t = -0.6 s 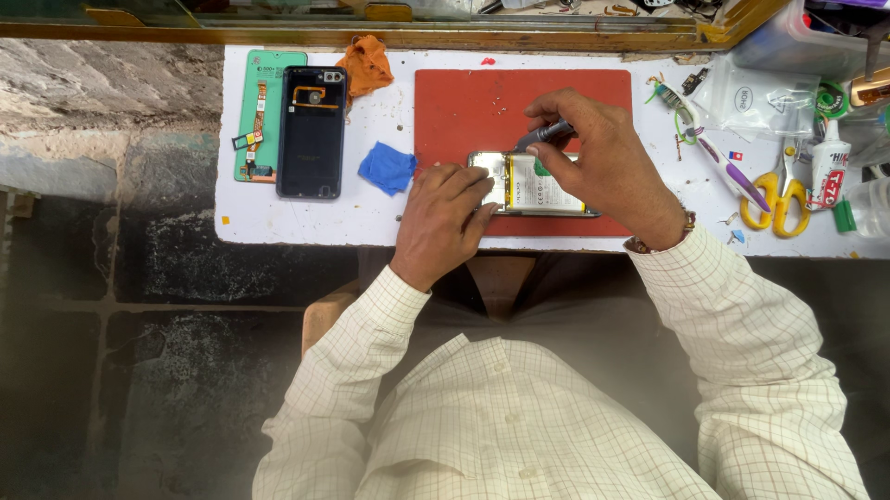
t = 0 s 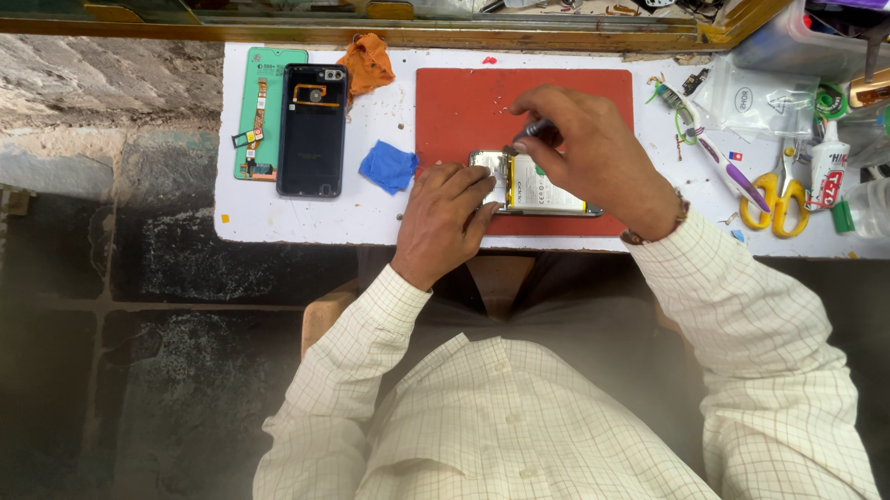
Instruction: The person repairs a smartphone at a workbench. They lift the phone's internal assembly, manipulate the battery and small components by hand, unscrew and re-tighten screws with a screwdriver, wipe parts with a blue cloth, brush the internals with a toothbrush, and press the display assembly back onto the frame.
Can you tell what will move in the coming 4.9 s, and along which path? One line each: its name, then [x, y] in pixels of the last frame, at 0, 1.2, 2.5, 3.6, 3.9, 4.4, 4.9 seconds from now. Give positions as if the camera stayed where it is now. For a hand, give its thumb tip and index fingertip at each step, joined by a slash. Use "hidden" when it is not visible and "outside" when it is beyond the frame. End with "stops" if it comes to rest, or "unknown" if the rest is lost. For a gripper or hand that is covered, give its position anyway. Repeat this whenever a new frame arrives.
grey precision screwdriver: [534, 132] [519, 126] [633, 135] [608, 160] [562, 169] stops
tiny screw: hidden hidden hidden [481, 147] [492, 167] stops
left hand: [493, 207]/[490, 184] [494, 135]/[441, 30] [467, 92]/[468, 85] [474, 148]/[467, 138] [484, 171]/[471, 154] [488, 173]/[472, 149] [486, 172]/[473, 145]
right hand: [519, 147]/[519, 111] [487, 137]/[506, 87] [619, 139]/[649, 98] [597, 165]/[633, 134] [554, 174]/[583, 141] [552, 175]/[578, 144] [552, 170]/[575, 139]

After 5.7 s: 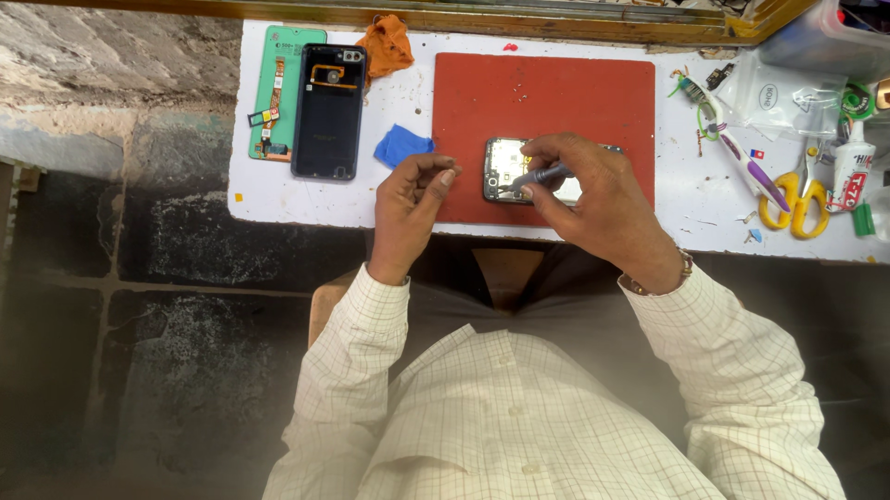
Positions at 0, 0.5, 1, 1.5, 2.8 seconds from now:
grey precision screwdriver: [542, 175] [535, 175] [509, 178] hidden [630, 140]
left hand: [449, 174]/[451, 163] [449, 175]/[452, 166] [456, 181]/[453, 158] [471, 151]/[385, 48] [484, 113]/[478, 102]
right hand: [525, 187]/[527, 150] [520, 190]/[521, 155] [502, 201]/[495, 159] [459, 203]/[472, 142] [620, 143]/[658, 113]

